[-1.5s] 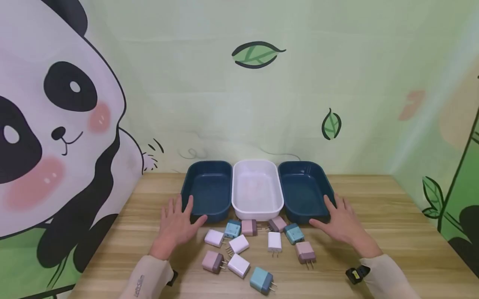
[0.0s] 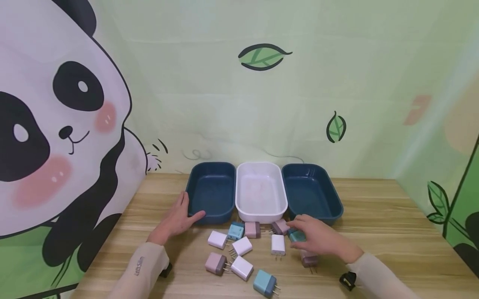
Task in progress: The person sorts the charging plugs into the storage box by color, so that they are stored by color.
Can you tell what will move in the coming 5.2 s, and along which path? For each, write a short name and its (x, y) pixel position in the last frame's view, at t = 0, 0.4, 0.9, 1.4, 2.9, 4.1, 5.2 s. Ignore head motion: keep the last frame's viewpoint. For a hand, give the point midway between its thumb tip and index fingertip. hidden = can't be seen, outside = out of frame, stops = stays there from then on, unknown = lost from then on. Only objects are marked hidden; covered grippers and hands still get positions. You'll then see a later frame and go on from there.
white charging plug: (278, 244) (278, 244) (277, 243) (278, 243) (267, 225) (243, 205) (228, 200)
right hand: (282, 228) (274, 234) (272, 237) (271, 238) (262, 220) (240, 203) (227, 198)

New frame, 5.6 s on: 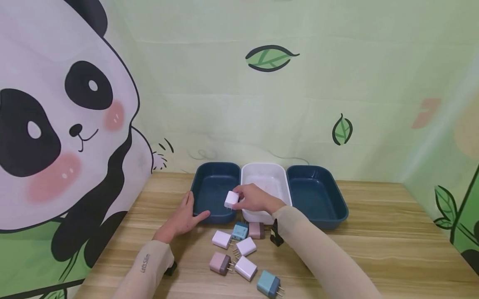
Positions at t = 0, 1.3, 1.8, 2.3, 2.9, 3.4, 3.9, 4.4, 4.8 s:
white charging plug: (231, 199) (231, 191) stops
right hand: (230, 198) (230, 188) (234, 178) (241, 193) (246, 225) (243, 237) stops

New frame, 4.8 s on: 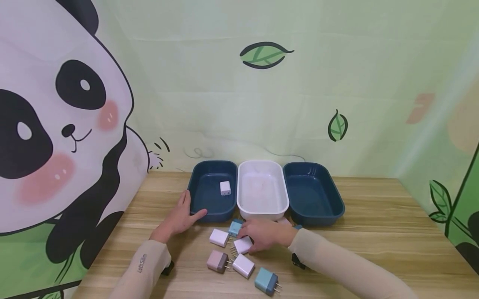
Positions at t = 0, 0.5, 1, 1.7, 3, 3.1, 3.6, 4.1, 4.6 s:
white charging plug: (242, 245) (243, 241) (249, 236) (249, 218) (237, 193) (235, 193) (226, 192) (224, 194) (220, 195)
right hand: (240, 238) (241, 235) (245, 230) (245, 214) (233, 192) (232, 191) (225, 190) (223, 191) (219, 190)

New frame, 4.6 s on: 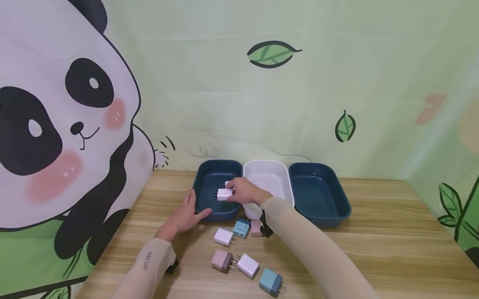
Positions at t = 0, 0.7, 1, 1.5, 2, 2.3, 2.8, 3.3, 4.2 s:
white charging plug: (225, 194) (209, 194) stops
white charging plug: (249, 266) (249, 266) (249, 266) (249, 266) (249, 266) (249, 266) (248, 264) (248, 262) (251, 254)
right hand: (224, 190) (229, 180) (237, 188) (246, 209) (248, 232) (244, 246) (242, 256) (242, 255) (247, 245)

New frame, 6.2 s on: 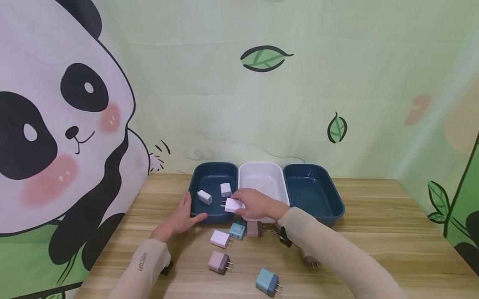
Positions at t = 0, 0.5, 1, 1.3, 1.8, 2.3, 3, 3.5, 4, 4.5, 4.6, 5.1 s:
white charging plug: (233, 205) (231, 197) (227, 192) (227, 191) (226, 191) (223, 208) stops
right hand: (231, 201) (229, 192) (225, 188) (225, 188) (225, 188) (226, 186) (237, 204) (233, 223) (222, 232) (217, 232) stops

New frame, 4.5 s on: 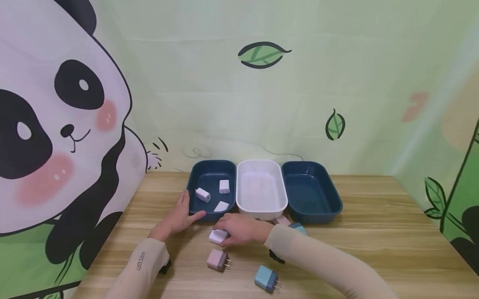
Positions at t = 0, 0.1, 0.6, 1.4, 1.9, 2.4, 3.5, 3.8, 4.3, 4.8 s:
white charging plug: (218, 237) (218, 237) (218, 238) (219, 239) (223, 238) (229, 228) (233, 205) (233, 203) (231, 197) (228, 194)
right hand: (216, 230) (216, 231) (216, 233) (217, 232) (221, 230) (227, 221) (231, 201) (230, 198) (227, 193) (226, 189)

